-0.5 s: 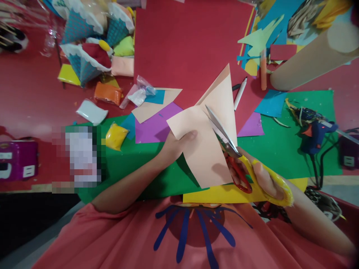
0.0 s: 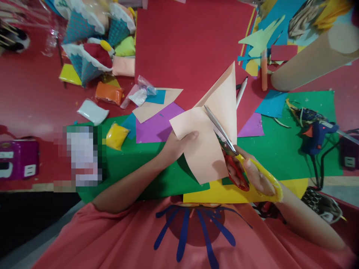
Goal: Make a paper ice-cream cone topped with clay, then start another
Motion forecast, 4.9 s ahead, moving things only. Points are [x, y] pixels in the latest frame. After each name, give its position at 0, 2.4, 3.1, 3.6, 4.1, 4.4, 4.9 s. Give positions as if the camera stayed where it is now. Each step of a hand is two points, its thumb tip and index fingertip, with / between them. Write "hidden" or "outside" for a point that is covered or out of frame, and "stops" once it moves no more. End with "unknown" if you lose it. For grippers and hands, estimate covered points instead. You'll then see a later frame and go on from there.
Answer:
scissors with red and yellow handles: hidden [234, 151] [254, 141] [268, 133] [253, 137] [259, 120] [229, 77]
peach paper square with diagonal crease: [224, 103] [232, 105] [232, 105] [235, 116] [225, 120] [202, 122] [166, 136]
rectangular peach paper strip: [201, 144] [193, 139] [171, 44] [179, 55] stops
left hand: [199, 133]/[195, 121] [190, 128]/[186, 122] [200, 118]/[204, 109] [208, 126]/[212, 121] [211, 135]/[216, 133] [178, 116]/[181, 133] [121, 114]/[116, 153]

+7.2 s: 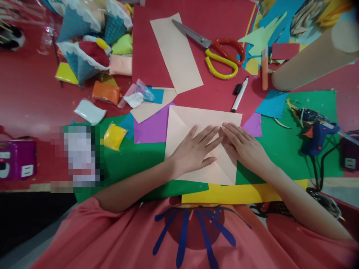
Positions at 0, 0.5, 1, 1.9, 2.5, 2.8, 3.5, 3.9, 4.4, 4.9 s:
peach paper square with diagonal crease: [203, 143] [203, 143] [203, 143] [203, 143] [203, 143] [203, 143] [203, 143] [203, 143] [203, 143] [194, 134]
white marker with black tip: [240, 94] [243, 91] [239, 95] [230, 106] [230, 103] [229, 105] [225, 107] [227, 106] [229, 105] [244, 112]
left hand: [216, 157]/[222, 136] [219, 158]/[223, 131] [218, 159]/[222, 131] [218, 152]/[221, 133] [216, 151]/[220, 132] [216, 152]/[220, 132] [216, 152]/[219, 132] [216, 152]/[219, 133] [216, 152]/[219, 132] [205, 140]/[208, 121]
right hand: [226, 143]/[219, 126] [236, 92]/[240, 78] unknown

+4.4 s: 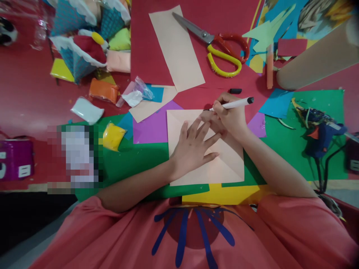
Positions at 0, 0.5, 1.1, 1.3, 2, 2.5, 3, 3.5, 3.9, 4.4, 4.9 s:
peach paper square with diagonal crease: [205, 146] [195, 135] [185, 131] [185, 132] [185, 132] [185, 132] [185, 132] [185, 132] [185, 132] [185, 132] [185, 139]
white marker with black tip: [232, 105] [248, 112] [267, 113] [253, 119] [251, 118] [250, 119] [250, 119] [251, 119] [251, 119] [251, 118] [263, 117]
left hand: [218, 152]/[221, 132] [206, 141]/[209, 121] [210, 144]/[218, 131] [211, 145]/[218, 130] unknown
right hand: [214, 103]/[219, 110] [227, 101]/[224, 110] [251, 99]/[245, 108] [228, 111]/[234, 116] [228, 113]/[233, 120] [228, 114]/[233, 121] [228, 115]/[234, 122] [229, 116]/[234, 123] [230, 116]/[233, 122] [228, 112]/[233, 120] [246, 102]/[239, 111]

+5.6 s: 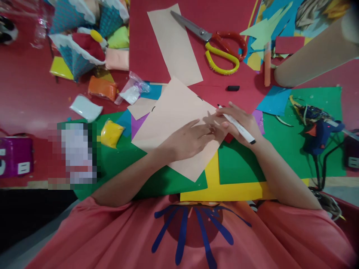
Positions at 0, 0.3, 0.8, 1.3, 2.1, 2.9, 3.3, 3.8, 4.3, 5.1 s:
peach paper square with diagonal crease: [181, 129] [177, 128] [178, 129] [178, 129] [178, 129] [172, 126] [173, 127] [172, 124] [190, 135] [182, 129]
white marker with black tip: [237, 125] [258, 114] [241, 120] [242, 119] [242, 121] [227, 138] [236, 120] [238, 119] [241, 113] [248, 118]
left hand: [204, 139]/[214, 133] [204, 134]/[206, 116] [206, 136]/[208, 116] unknown
right hand: [219, 123]/[214, 114] [249, 101]/[235, 102] [221, 112]/[223, 119] [224, 113]/[223, 120] [224, 118]/[224, 125] [211, 141]/[202, 131] [220, 120]/[213, 110] [217, 129]/[215, 106] [226, 112]/[225, 97] [224, 110]/[230, 120]

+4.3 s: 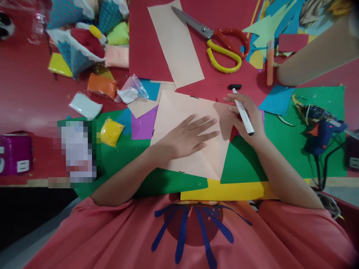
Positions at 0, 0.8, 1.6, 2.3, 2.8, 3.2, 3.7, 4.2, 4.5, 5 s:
peach paper square with diagonal crease: [191, 134] [183, 128] [183, 128] [182, 129] [182, 129] [182, 129] [182, 128] [181, 128] [178, 124] [178, 124]
white marker with black tip: [243, 112] [250, 117] [246, 117] [253, 114] [239, 114] [241, 115] [240, 116] [244, 117] [243, 120] [234, 117]
left hand: [203, 141]/[218, 130] [202, 137]/[217, 127] [202, 137]/[218, 127] [202, 132]/[211, 117] [201, 132]/[210, 117] [202, 132]/[211, 117] [203, 129]/[210, 113] [203, 130]/[209, 114] [200, 125]/[203, 107] [202, 128]/[205, 109]
right hand: [227, 111]/[227, 96] [226, 109]/[231, 119] [223, 110]/[230, 119] [229, 106]/[232, 112] [218, 108]/[221, 114] [220, 111]/[225, 118] [218, 110]/[222, 117] [222, 114]/[227, 121] [222, 111]/[224, 119] [214, 112]/[215, 114]

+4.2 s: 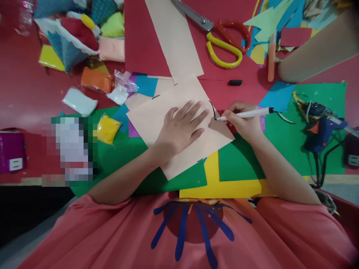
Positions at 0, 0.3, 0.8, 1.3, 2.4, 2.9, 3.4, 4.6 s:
peach paper square with diagonal crease: [180, 126] [177, 122] [176, 121] [176, 121] [172, 120] stops
white marker with black tip: [245, 114] [244, 117] [234, 114] [247, 116] [234, 123] [236, 124] [236, 125] [233, 134]
left hand: [202, 127]/[208, 111] [199, 122]/[202, 104] [201, 125]/[205, 106] [202, 125]/[204, 106] [203, 125]/[197, 99] stops
right hand: [221, 111]/[227, 118] [222, 108]/[223, 116] [214, 109]/[215, 111] [222, 109]/[225, 119] [215, 116]/[216, 121] [213, 119]/[218, 127] [213, 122]/[219, 130] [209, 130]/[219, 138]

